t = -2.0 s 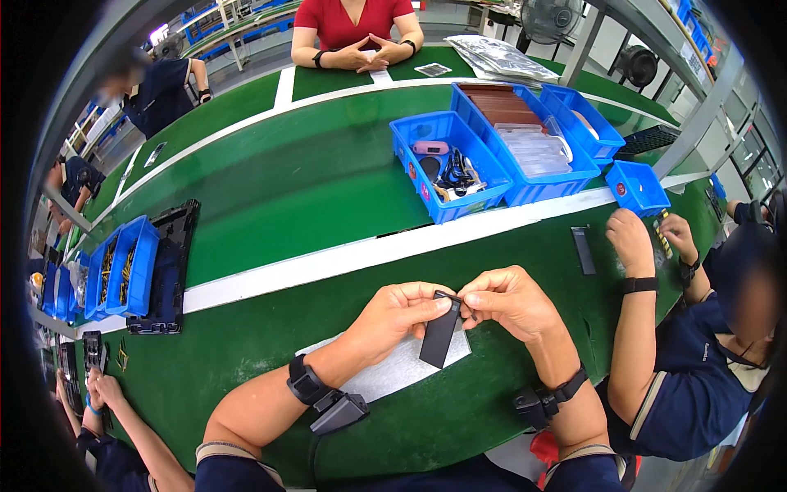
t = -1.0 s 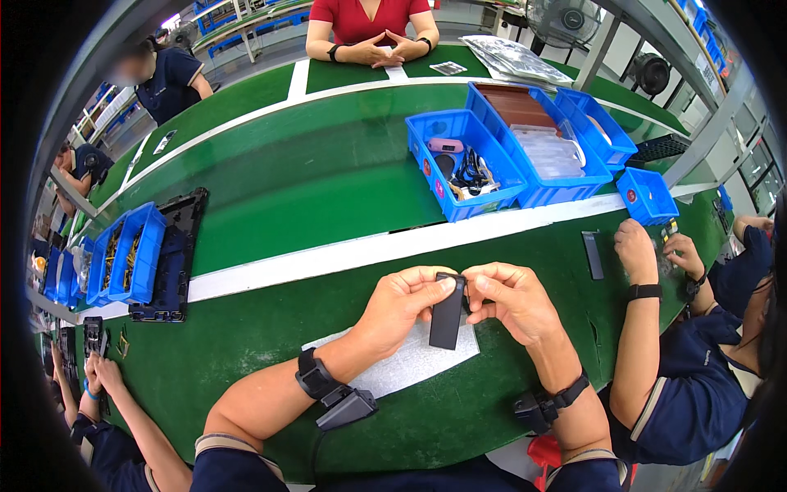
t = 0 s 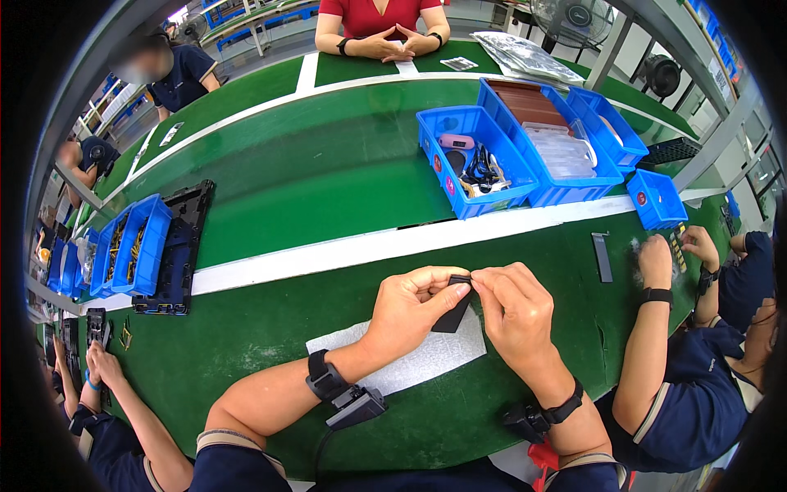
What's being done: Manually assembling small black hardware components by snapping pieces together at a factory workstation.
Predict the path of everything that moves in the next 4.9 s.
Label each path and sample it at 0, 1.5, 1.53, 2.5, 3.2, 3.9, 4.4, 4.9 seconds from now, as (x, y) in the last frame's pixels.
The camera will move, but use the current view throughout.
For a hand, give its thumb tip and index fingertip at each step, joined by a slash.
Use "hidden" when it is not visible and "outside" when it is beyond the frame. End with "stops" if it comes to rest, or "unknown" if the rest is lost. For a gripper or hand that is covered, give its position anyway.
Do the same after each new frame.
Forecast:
flat black rectangular battery: (453, 305) (450, 292) (450, 291) (450, 297) (439, 293) (302, 308) (210, 348) (210, 348)
left hand: (461, 291)/(465, 274) (457, 286)/(457, 267) (458, 286)/(457, 268) (457, 288)/(458, 269) (433, 260)/(453, 256) (300, 276)/(309, 258) (201, 328)/(190, 305) (428, 326)/(431, 301)
right hand: (482, 282)/(483, 275) (470, 282)/(470, 279) (470, 282)/(471, 279) (470, 285)/(468, 285) (502, 256)/(483, 268) (502, 255)/(492, 261) (538, 217)/(536, 224) (621, 240)/(626, 242)

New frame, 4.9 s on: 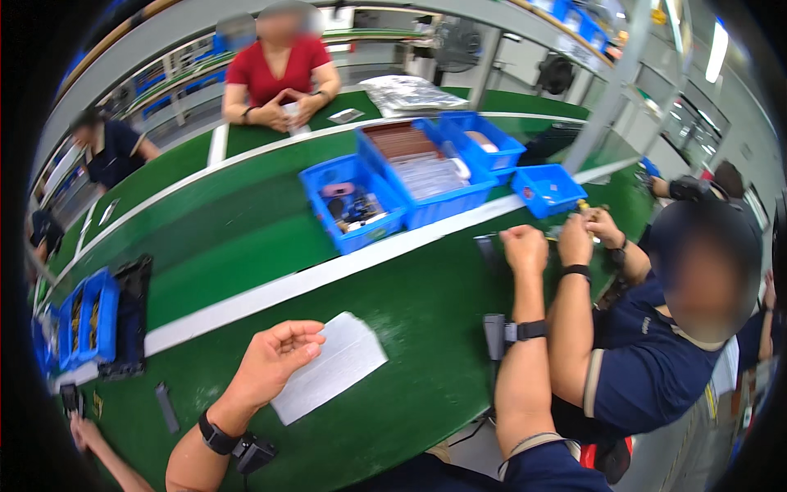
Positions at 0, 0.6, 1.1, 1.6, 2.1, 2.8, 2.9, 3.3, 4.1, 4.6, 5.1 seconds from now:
flat black rectangular battery: (489, 256) (470, 244) (299, 325) (303, 329) (310, 334) (314, 340) (316, 341) (315, 343) (318, 347) (321, 351) (329, 356)
left hand: (316, 349)/(318, 329) (306, 329)/(309, 320) (278, 312)/(287, 306) (289, 317)/(291, 307) (301, 316)/(306, 309) (312, 320)/(320, 314) (311, 322)/(319, 312) (299, 327)/(302, 321) (322, 328)/(325, 321) (330, 332)/(331, 324) (338, 330)/(340, 318)
right hand: (503, 233)/(510, 234) (468, 240)/(477, 234) (298, 320)/(307, 320) (353, 278)/(357, 258) (323, 318)/(324, 300) (333, 316)/(329, 310) (335, 316)/(331, 314) (324, 327)/(320, 320) (336, 318)/(330, 313) (338, 320)/(331, 316) (340, 317)/(338, 315)

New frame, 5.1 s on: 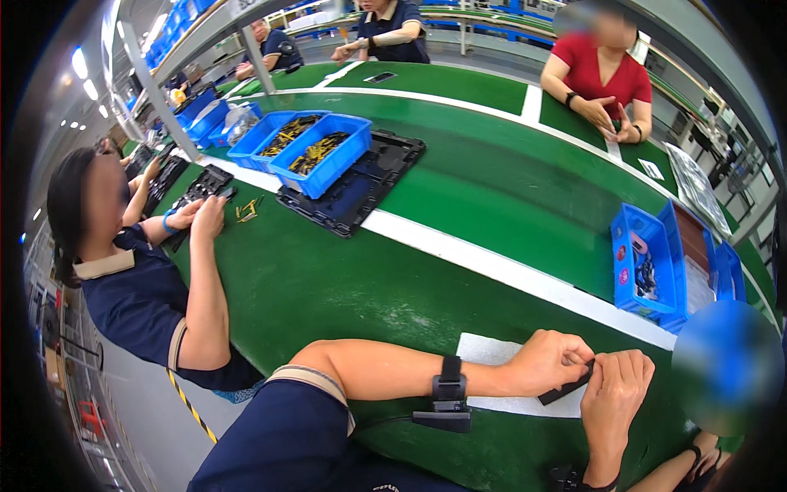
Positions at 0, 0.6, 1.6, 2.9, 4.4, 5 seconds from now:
flat black rectangular battery: (567, 385) (562, 374) (565, 363) (568, 356) (567, 373) (563, 371)
left hand: (584, 368)/(590, 360) (578, 360)/(579, 346) (575, 349)/(578, 335) (575, 333)/(579, 324) (580, 355)/(582, 347) (577, 347)/(578, 344)
right hand: (601, 364)/(603, 362) (601, 364)/(599, 354) (602, 357)/(616, 336) (587, 343)/(587, 334) (596, 361)/(600, 353) (596, 364)/(598, 353)

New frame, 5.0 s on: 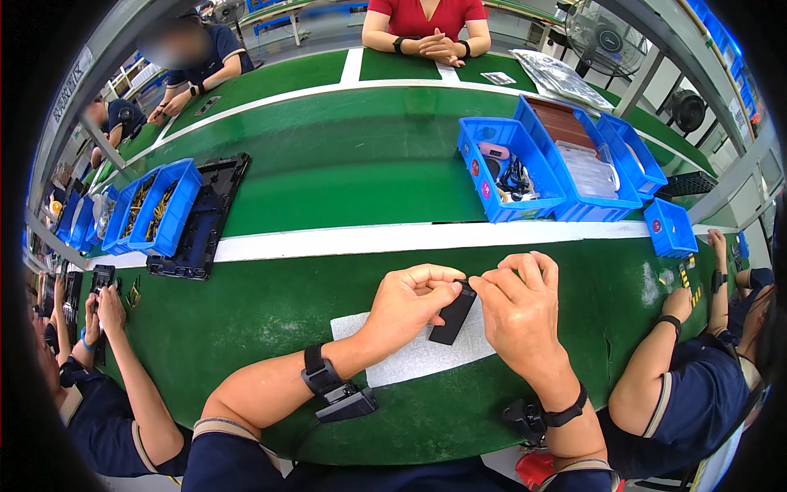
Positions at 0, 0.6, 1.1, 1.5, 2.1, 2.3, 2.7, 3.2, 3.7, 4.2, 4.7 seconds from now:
left hand: (458, 284)/(461, 279) (449, 281)/(454, 277) (449, 276)/(456, 271) (463, 288)/(467, 279) (468, 297)/(470, 288) (467, 298)/(470, 287) (458, 292)/(462, 280) (472, 302)/(475, 288) (469, 299)/(472, 286) (470, 301)/(472, 289) (466, 299)/(465, 285)
right hand: (487, 293)/(482, 282) (473, 297)/(471, 279) (496, 272)/(491, 257) (493, 282)/(487, 282) (486, 300)/(485, 291) (482, 302)/(482, 296) (506, 271)/(503, 265) (487, 299)/(485, 292) (484, 293)/(484, 291) (485, 298)/(484, 294) (495, 290)/(494, 282)

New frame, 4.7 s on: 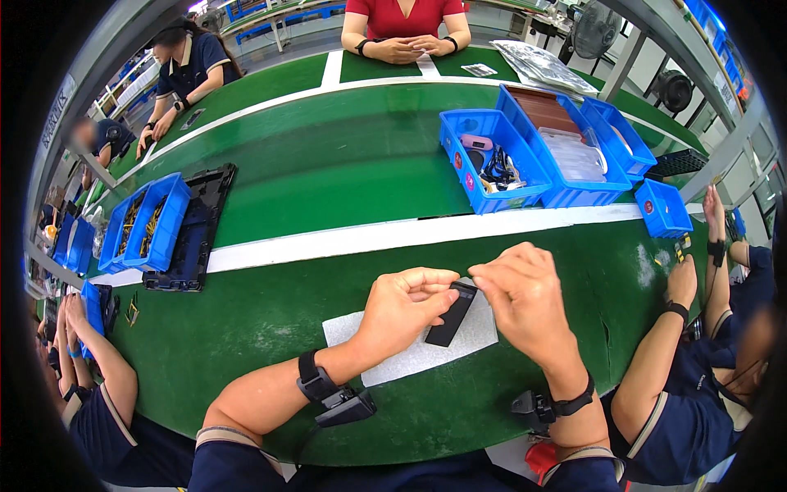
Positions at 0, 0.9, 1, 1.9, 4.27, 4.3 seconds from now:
flat black rectangular battery: (451, 315) (455, 319) (456, 322) (452, 312) (439, 286) (440, 286)
left hand: (455, 293)/(454, 279) (457, 294)/(464, 284) (457, 295)/(465, 284) (446, 280)/(455, 272) (448, 281)/(451, 263) (448, 282)/(451, 264)
right hand: (483, 282)/(482, 274) (487, 282)/(480, 283) (485, 288)/(478, 286) (475, 273)/(467, 271) (459, 274)/(459, 272) (459, 274)/(458, 272)

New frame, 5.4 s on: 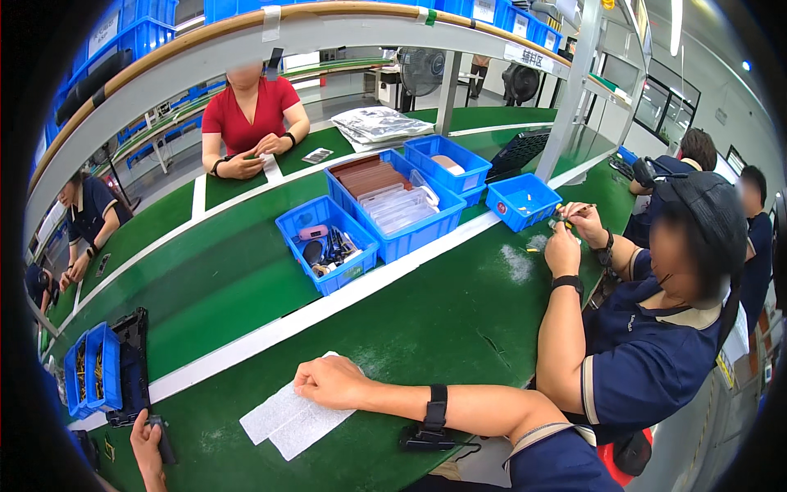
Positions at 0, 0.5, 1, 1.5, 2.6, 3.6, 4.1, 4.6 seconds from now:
left hand: (158, 431)/(147, 411) outside/(222, 490) unknown

